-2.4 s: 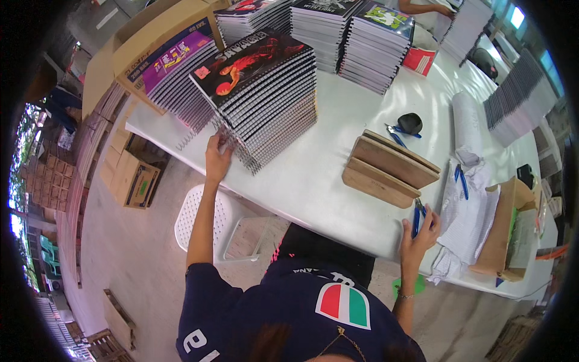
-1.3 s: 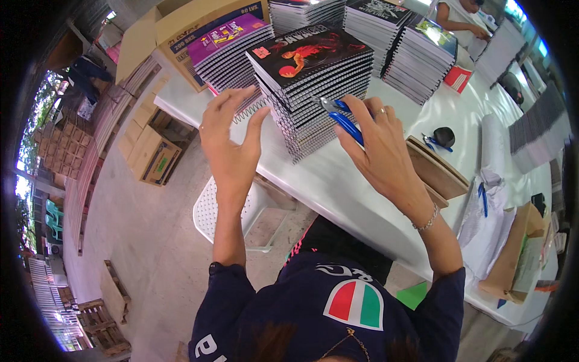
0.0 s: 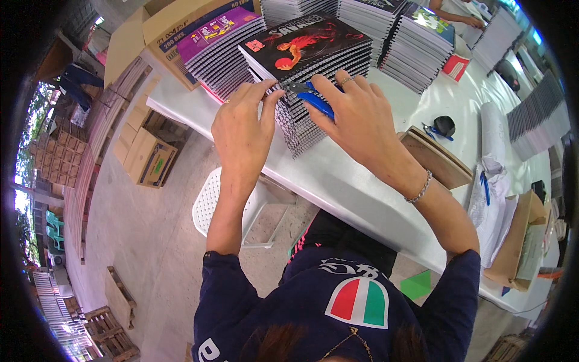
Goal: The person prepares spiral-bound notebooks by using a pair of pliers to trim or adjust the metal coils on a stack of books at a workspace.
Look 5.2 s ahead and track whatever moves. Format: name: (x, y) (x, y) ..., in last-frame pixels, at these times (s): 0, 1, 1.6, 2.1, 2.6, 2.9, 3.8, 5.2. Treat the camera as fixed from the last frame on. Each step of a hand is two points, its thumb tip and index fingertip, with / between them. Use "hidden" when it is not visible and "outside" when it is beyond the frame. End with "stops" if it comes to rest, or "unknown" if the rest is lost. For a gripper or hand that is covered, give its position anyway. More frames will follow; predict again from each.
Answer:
blue-handled cutting pliers: (310, 98) (308, 93) (306, 96) (367, 185) (394, 214) (411, 187) (320, 113) (327, 112)
left hand: (280, 92)/(270, 83) (276, 93)/(270, 83) (263, 92)/(258, 84) (435, 155)/(449, 131) unknown
right hand: (311, 108)/(322, 89) (305, 98)/(321, 84) (305, 102)/(321, 90) (360, 189)/(370, 174) (388, 202)/(396, 190) (392, 202)/(399, 187) (316, 127)/(325, 95) (321, 123)/(331, 98)

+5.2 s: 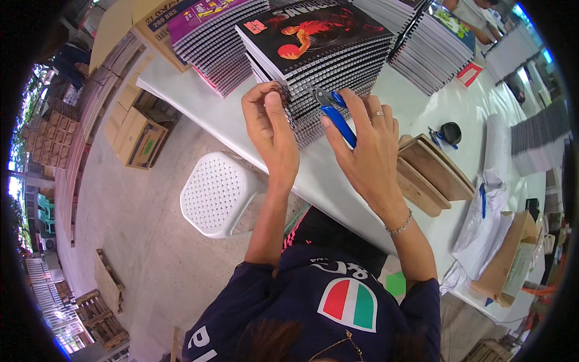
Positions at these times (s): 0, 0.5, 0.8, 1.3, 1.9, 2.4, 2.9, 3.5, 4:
blue-handled cutting pliers: (333, 110) (318, 109) (319, 110) (325, 115) (324, 118) (318, 117) (320, 125) (321, 127) (316, 127)
bunch of black wire coil offcuts: (281, 98) (280, 96) (272, 100) (268, 106) (271, 109) (274, 111) (268, 115) (267, 118) (275, 121)
left hand: (268, 93)/(273, 84) (267, 92)/(271, 79) (279, 94)/(275, 83) (271, 94)/(274, 91) (268, 96)/(272, 95) (285, 103)/(279, 95) (272, 107)/(271, 96) (271, 108)/(268, 98) (282, 110)/(279, 103)
right hand: (325, 123)/(340, 95) (313, 122)/(327, 94) (312, 125)/(325, 107) (318, 125)/(331, 98) (316, 130)/(329, 110) (313, 127)/(326, 104) (314, 133)/(326, 108) (314, 137)/(327, 115) (310, 139)/(320, 118)

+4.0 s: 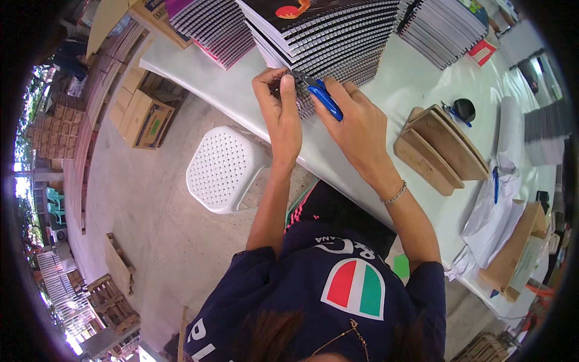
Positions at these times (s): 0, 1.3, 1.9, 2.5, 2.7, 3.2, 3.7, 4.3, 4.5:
blue-handled cutting pliers: (320, 93) (324, 102) (325, 106) (322, 108) (328, 112) (325, 112) (322, 114) stops
bunch of black wire coil offcuts: (276, 88) (278, 94) (279, 99) (281, 101) (274, 103) (282, 105) (284, 107) stops
left hand: (284, 76)/(281, 70) (287, 86)/(283, 78) (288, 92)/(283, 84) (291, 94)/(287, 87) (278, 93)/(277, 88) (292, 97)/(288, 90) (298, 104)/(288, 93) stops
right hand: (314, 106)/(325, 85) (318, 108)/(327, 90) (318, 112)/(327, 95) (314, 117)/(324, 99) (318, 119)/(329, 102) (318, 117)/(326, 98) (316, 120)/(326, 99) stops

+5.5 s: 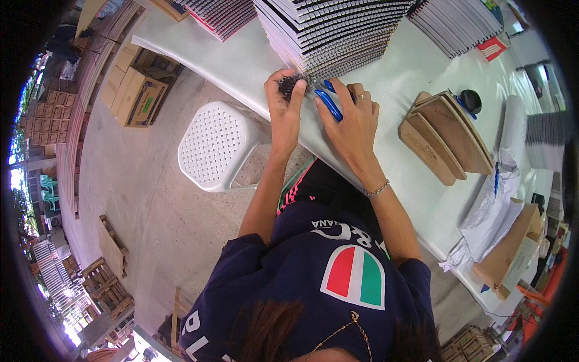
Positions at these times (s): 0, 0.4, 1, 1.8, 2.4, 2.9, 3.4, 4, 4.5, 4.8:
right hand: (319, 101)/(331, 82) (324, 105)/(335, 87) (319, 106)/(329, 89) (319, 104)/(329, 90) (318, 107)/(330, 87) (318, 106)/(329, 94) (321, 107)/(334, 90) (320, 108)/(333, 90) (319, 107)/(330, 99) (327, 110)/(339, 94)

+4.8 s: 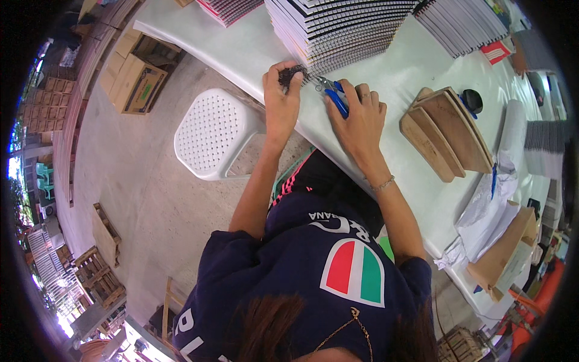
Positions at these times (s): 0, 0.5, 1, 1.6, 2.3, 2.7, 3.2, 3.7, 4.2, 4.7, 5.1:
blue-handled cutting pliers: (333, 93) (329, 92) (331, 93) (328, 92) (391, 104) (391, 104) (391, 104) (375, 93) (352, 116) (356, 62) (336, 22)
bunch of black wire coil offcuts: (289, 77) (290, 78) (287, 80) (289, 80) (315, 100) (530, 214) hidden hidden hidden hidden hidden
left hand: (299, 74)/(293, 65) (305, 82)/(292, 67) (303, 82)/(291, 68) (307, 84)/(292, 69) (333, 112)/(326, 89) (521, 240)/(528, 227) (517, 285)/(526, 267) outside outside outside outside
right hand: (329, 100)/(341, 84) (324, 98)/(336, 82) (327, 100)/(339, 87) (324, 100)/(335, 85) (356, 125)/(371, 100) (363, 144)/(373, 124) (359, 138)/(384, 114) (372, 107)/(389, 83) (364, 99)/(371, 82) (341, 89)/(369, 53) (319, 53)/(351, 11)

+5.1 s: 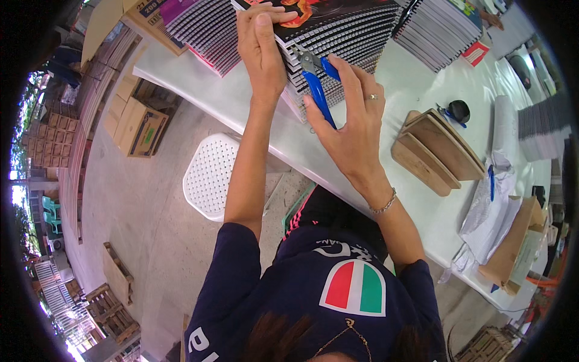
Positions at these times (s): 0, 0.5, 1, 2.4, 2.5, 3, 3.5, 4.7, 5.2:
blue-handled cutting pliers: (318, 77) (316, 83) (314, 83) (328, 91) (325, 92) (324, 97) (322, 99) (323, 107) (313, 118)
left hand: (258, 18)/(290, 14) (255, 17)/(286, 16) (255, 18)/(284, 16) (251, 19)/(276, 13) stops
right hand: (308, 102)/(331, 60) (309, 106)/(327, 71) (307, 105)/(323, 66) (309, 113)/(326, 80) (307, 115)/(327, 80) (308, 117)/(326, 87) (306, 118)/(323, 85) (306, 127)/(325, 96) (301, 128)/(311, 101)

